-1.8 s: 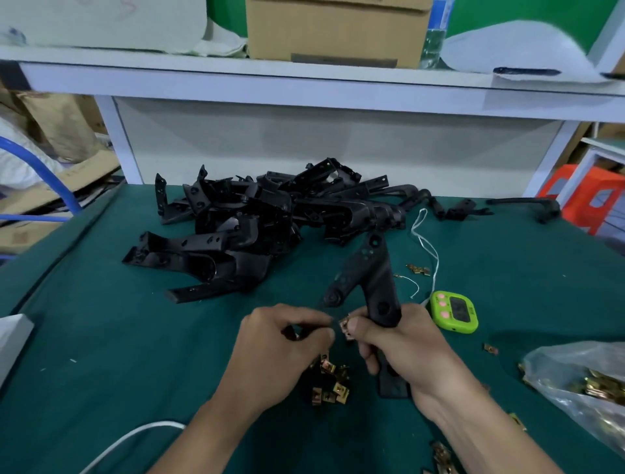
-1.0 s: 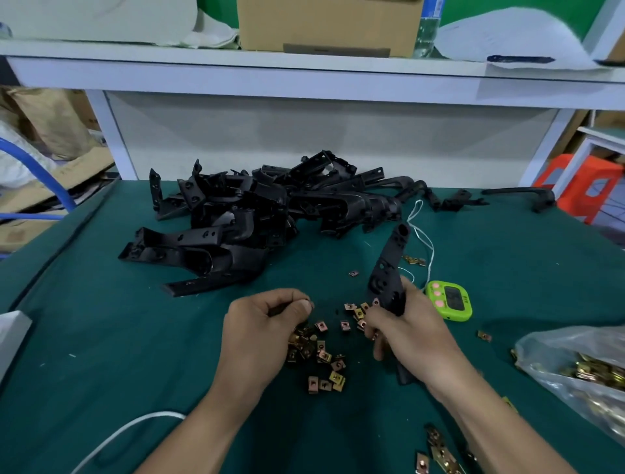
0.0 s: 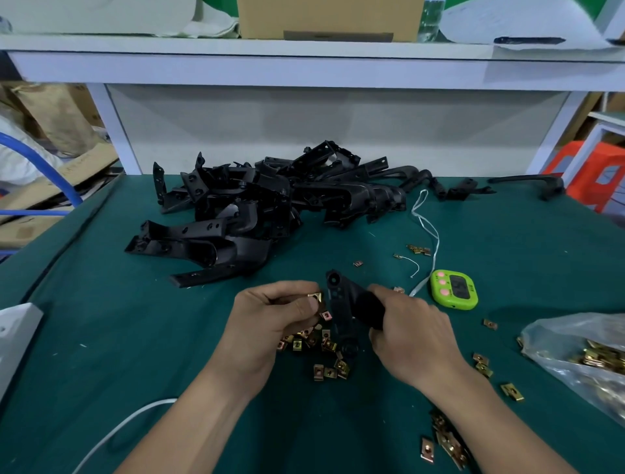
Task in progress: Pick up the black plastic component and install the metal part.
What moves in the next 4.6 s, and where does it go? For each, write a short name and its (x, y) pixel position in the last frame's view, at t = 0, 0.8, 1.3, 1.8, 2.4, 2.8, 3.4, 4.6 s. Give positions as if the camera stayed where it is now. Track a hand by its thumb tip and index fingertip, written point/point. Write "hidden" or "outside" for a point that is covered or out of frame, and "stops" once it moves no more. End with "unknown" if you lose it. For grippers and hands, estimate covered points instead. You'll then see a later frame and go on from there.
black plastic bracket: (353, 306) (345, 311) (424, 269) (362, 308) (409, 286) (396, 284) (371, 310) (364, 300)
small brass metal clip: (314, 297) (325, 313) (417, 240) (339, 296) (437, 247) (406, 258) (351, 300) (340, 289)
small brass metal clip: hidden hidden hidden hidden (346, 305) (337, 298) (358, 342) (345, 322)
left hand: (319, 305)/(318, 288) (334, 328)/(330, 297) (311, 290)/(310, 277) (311, 309)/(322, 296) (344, 311)/(353, 320) (335, 304)/(342, 298) (354, 348)/(351, 354) (380, 325)/(371, 291)
right hand: (378, 324)/(367, 299) (398, 323)/(377, 313) (420, 287)/(425, 283) (380, 317)/(380, 316) (348, 305)/(359, 302) (359, 305)/(363, 302) (396, 322)/(385, 303) (394, 318)/(383, 309)

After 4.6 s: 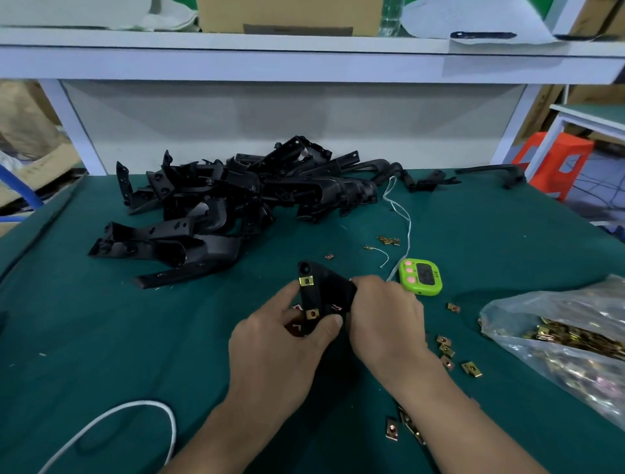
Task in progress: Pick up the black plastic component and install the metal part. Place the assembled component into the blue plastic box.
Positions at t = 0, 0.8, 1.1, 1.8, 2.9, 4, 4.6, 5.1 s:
black plastic bracket: (330, 291) (337, 265) (552, 271) outside hidden hidden hidden hidden
black plastic bracket: hidden hidden hidden hidden hidden (317, 162) (341, 240) (365, 290)
small brass metal clip: (307, 281) (297, 219) (525, 206) hidden hidden hidden hidden hidden
small brass metal clip: (312, 314) (284, 248) hidden hidden hidden hidden hidden hidden
left hand: (342, 314)/(332, 281) (298, 247)/(287, 221) (506, 239)/(514, 213) outside (305, 245)/(323, 243) (303, 269)/(298, 248) (303, 263)/(308, 244) (330, 268)/(328, 280)
right hand: (362, 307)/(352, 299) (332, 298)/(332, 260) (539, 304)/(522, 276) outside (364, 217)/(350, 210) (345, 183)/(327, 173) (353, 260)/(353, 247) (362, 276)/(367, 263)

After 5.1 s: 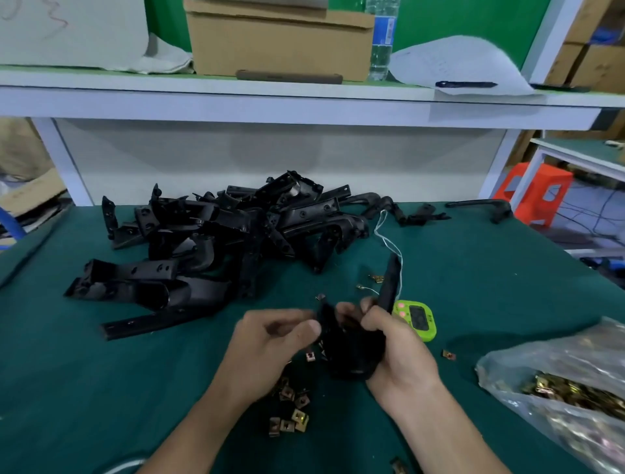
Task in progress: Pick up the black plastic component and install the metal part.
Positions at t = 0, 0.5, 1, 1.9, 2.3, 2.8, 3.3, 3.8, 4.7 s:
black plastic bracket: (356, 342) (335, 319) (319, 322) (371, 308) (358, 333) (379, 285) (365, 305) (368, 305) (371, 321)
left hand: (319, 320)/(318, 330) (267, 322)/(288, 280) (292, 308)/(292, 277) (308, 323)/(305, 331) (328, 344)/(307, 339) (344, 356)/(346, 329) (331, 334)/(331, 337) (320, 328)/(324, 322) (335, 343)/(326, 328)
right hand: (353, 324)/(358, 312) (331, 343)/(333, 274) (345, 352)/(340, 318) (383, 332)/(382, 338) (363, 349)/(374, 345) (346, 333)/(346, 344) (329, 325)/(329, 348) (330, 331)/(330, 342) (407, 339)/(401, 334)

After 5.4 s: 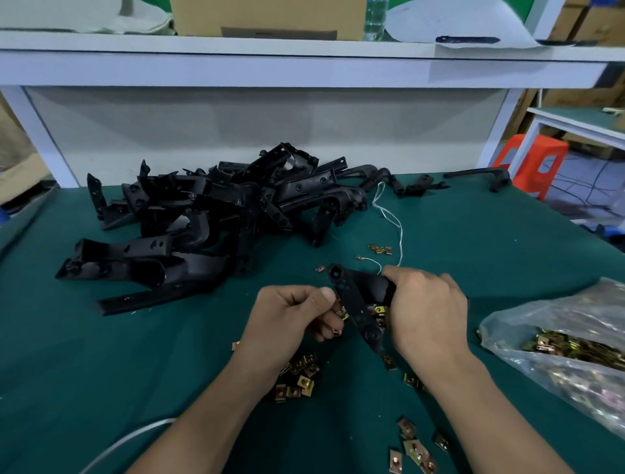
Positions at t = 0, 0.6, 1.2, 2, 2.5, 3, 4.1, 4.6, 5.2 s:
black plastic bracket: (363, 295) (358, 298) (352, 297) (353, 294) (344, 295) (345, 303) (391, 265) (443, 261) (439, 274)
small brass metal clip: (327, 296) (329, 293) hidden hidden hidden hidden (383, 248) (463, 217) (419, 234)
left hand: (335, 288)/(343, 311) (335, 300)/(334, 288) (328, 294)/(323, 308) (329, 288)/(325, 310) (313, 288)/(318, 309) (328, 288)/(325, 314) (337, 330)/(343, 313) (346, 329)/(341, 326) (340, 324)/(349, 315)
right hand: (411, 305)/(396, 299) (410, 309)/(388, 298) (406, 328)/(388, 305) (410, 323)/(387, 306) (402, 343)/(379, 312) (395, 344)/(378, 322) (382, 282)/(396, 284) (416, 268)/(421, 279) (403, 278)/(407, 284)

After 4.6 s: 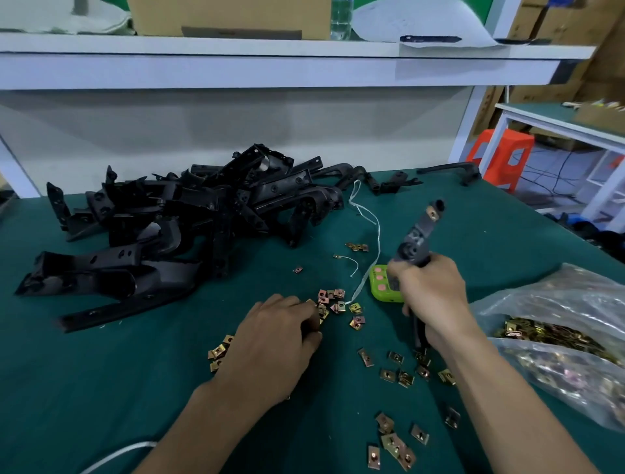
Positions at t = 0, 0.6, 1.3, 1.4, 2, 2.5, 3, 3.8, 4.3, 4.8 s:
black plastic bracket: (415, 256) (412, 269) (347, 292) (348, 292) (355, 295) (350, 297) (349, 291) (367, 296) (368, 288) (350, 284)
small brass metal clip: (432, 212) (390, 231) (343, 253) (343, 254) (359, 244) (350, 248) (331, 278) (362, 242) (380, 234) (337, 269)
small brass metal clip: hidden hidden hidden hidden hidden hidden hidden (337, 310) (324, 304) (324, 300)
left hand: (324, 329)/(318, 327) (317, 324)/(326, 315) (313, 305)/(312, 314) (315, 304)/(315, 315) (320, 322)/(329, 301) (318, 310)/(325, 302) (290, 313)/(298, 298) (341, 333)/(339, 302) (325, 314)/(331, 291) (316, 298)/(331, 291)
right hand: (390, 264)/(395, 275) (378, 275)/(382, 281) (318, 325)/(322, 311) (310, 324)/(321, 315) (325, 325)/(330, 315) (322, 338)/(325, 327) (347, 314)/(369, 307) (338, 323)/(354, 325) (326, 307)/(331, 309) (370, 301)/(369, 294)

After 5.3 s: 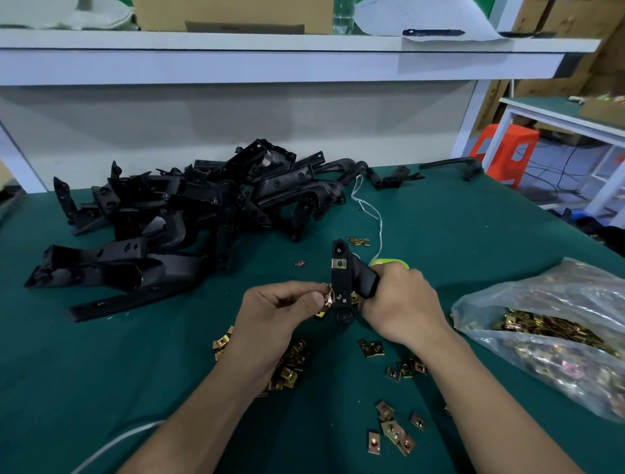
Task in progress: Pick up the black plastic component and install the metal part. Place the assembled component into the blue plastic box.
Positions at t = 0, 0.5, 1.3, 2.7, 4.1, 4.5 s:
black plastic bracket: (352, 279) (342, 288) (341, 264) hidden hidden hidden
black plastic bracket: hidden hidden hidden hidden (293, 192) (344, 188)
small brass metal clip: (339, 263) (321, 277) (313, 249) hidden hidden hidden
small brass metal clip: (328, 296) (333, 309) hidden hidden hidden hidden
left hand: (323, 296)/(328, 287) (331, 303)/(325, 272) (321, 281)/(330, 282) (594, 224)/outside (293, 303)/(301, 293) (262, 296)/(261, 285)
right hand: (367, 299)/(373, 296) (371, 300)/(364, 292) (346, 294)/(348, 288) outside/(610, 267) (311, 219)/(297, 188) (380, 170)/(369, 158)

